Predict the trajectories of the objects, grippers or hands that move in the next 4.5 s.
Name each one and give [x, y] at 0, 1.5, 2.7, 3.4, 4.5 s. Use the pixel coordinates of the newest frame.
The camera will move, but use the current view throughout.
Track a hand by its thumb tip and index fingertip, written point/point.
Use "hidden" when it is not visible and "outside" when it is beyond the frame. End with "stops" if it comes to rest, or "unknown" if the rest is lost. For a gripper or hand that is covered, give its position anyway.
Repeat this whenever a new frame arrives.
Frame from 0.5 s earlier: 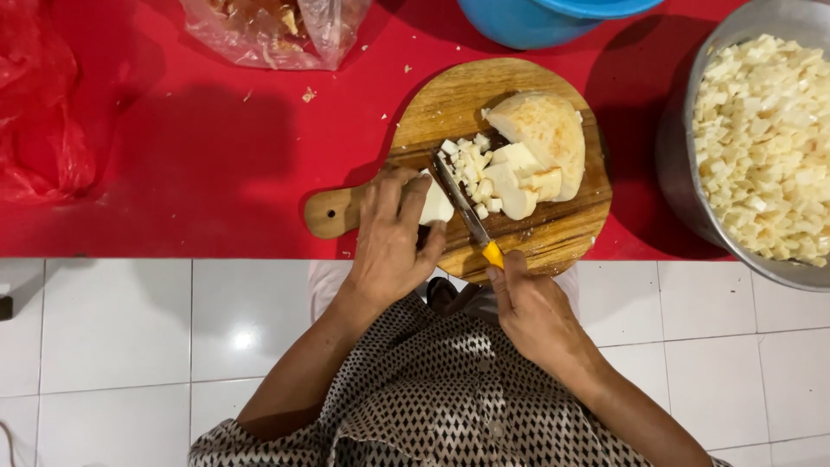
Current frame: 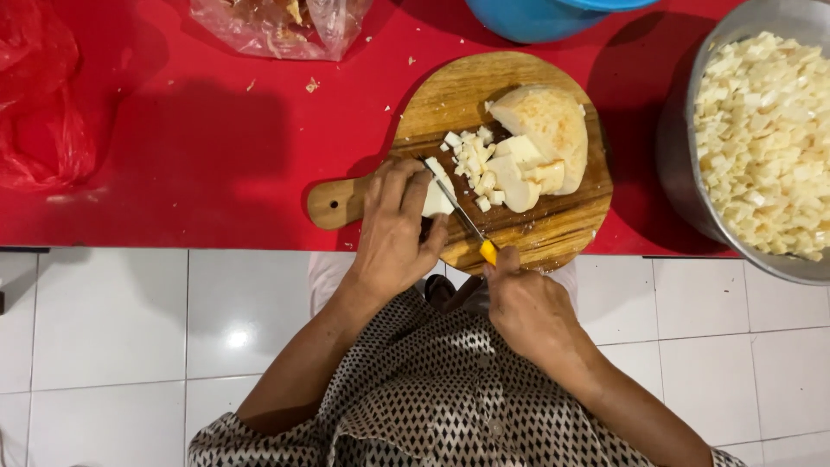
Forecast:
knife with yellow handle: [472, 226] [463, 230] [465, 227] [464, 228] [532, 233]
white root vegetable slice: [437, 193] [432, 193] [432, 187] [439, 181] [447, 172]
left hand: [441, 215]/[431, 175] [424, 202]/[425, 175] [418, 203]/[420, 186] [422, 201]/[420, 182] [462, 191]/[418, 145]
right hand: [482, 272]/[496, 275] [474, 277]/[490, 282] [475, 278]/[488, 284] [477, 275]/[483, 286] [551, 288]/[551, 280]

